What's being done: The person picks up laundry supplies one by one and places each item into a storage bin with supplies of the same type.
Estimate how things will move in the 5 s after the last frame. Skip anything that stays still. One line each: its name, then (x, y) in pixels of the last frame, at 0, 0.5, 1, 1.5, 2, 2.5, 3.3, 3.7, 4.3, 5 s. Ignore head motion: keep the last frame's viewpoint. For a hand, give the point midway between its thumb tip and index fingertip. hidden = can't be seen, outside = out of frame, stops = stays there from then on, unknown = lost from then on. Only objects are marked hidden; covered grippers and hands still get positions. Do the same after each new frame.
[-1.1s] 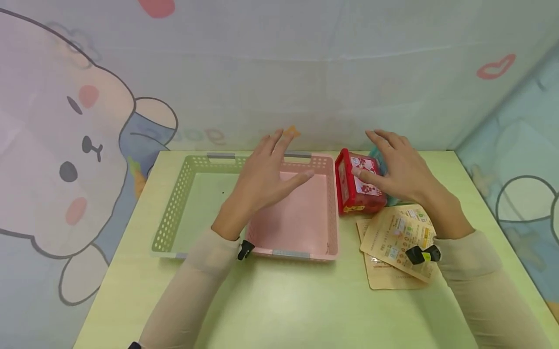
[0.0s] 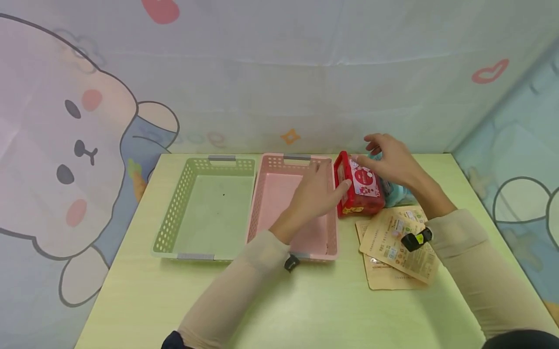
red laundry pod box: (359, 185) (360, 184) (362, 185) (363, 188) (362, 188) (361, 185) (362, 175) (358, 173) (354, 171) (344, 160)
left hand: (334, 171) (346, 180) (351, 193) (347, 196) (347, 195) (351, 193) (347, 179) (342, 173) (333, 172) (321, 162)
right hand: (352, 151) (347, 150) (342, 158) (341, 169) (341, 172) (347, 172) (359, 159) (359, 157) (358, 155) (349, 147)

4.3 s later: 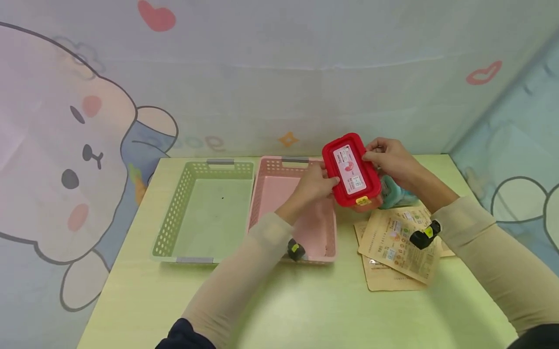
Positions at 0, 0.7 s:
red laundry pod box: (352, 173) (341, 161)
left hand: (331, 174) (319, 164)
right hand: (355, 156) (346, 148)

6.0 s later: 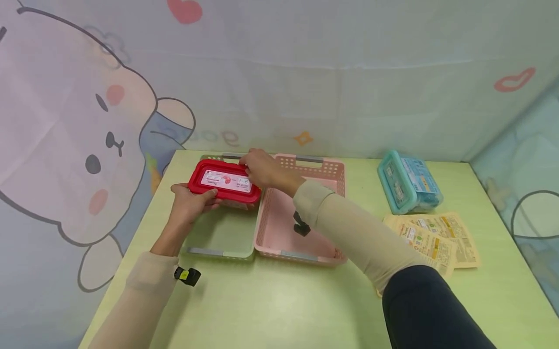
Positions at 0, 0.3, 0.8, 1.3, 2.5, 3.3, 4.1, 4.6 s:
left hand: (207, 185) (208, 186) (209, 187) (208, 186) (207, 187) (207, 188) (213, 182) (234, 173)
right hand: (243, 169) (245, 172) (247, 174) (249, 174) (248, 174) (253, 176) (257, 178) (263, 173)

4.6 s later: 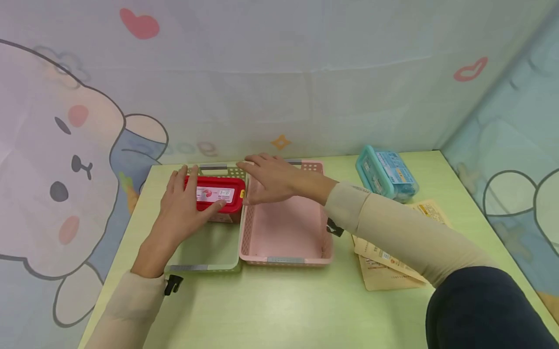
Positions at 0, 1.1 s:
left hand: (211, 184) (236, 172)
right hand: (241, 181) (259, 167)

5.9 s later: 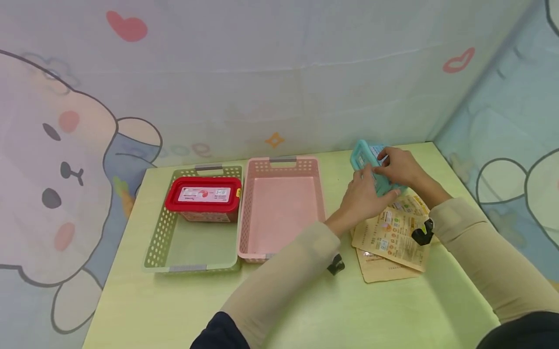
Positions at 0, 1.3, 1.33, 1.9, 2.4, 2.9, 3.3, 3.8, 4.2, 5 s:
teal laundry pod box: (377, 170) (378, 169) (378, 169) (380, 167) (379, 163) (374, 164) (370, 162) (354, 159) (342, 157) (320, 156)
left hand: (374, 175) (377, 188) (377, 187) (375, 179) (366, 174) (351, 161) (347, 156) (335, 151) (315, 152) (292, 148)
right hand: (368, 165) (372, 173) (373, 173) (379, 166) (381, 160) (380, 160) (376, 160) (361, 160) (351, 158) (335, 160)

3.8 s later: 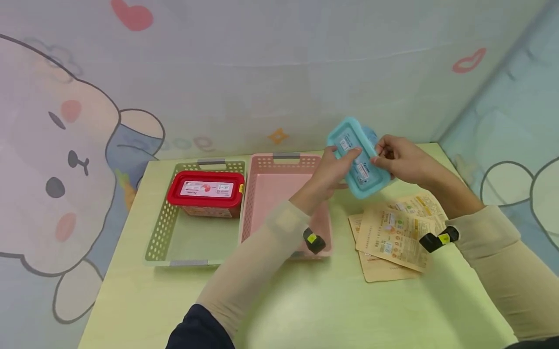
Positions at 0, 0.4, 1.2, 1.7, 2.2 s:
teal laundry pod box: (359, 158) (347, 156) (325, 154) (315, 154) (308, 152)
left hand: (339, 149) (320, 149) (296, 145) (284, 144) (277, 144)
right hand: (366, 159) (356, 156) (340, 158) (332, 156) (329, 150)

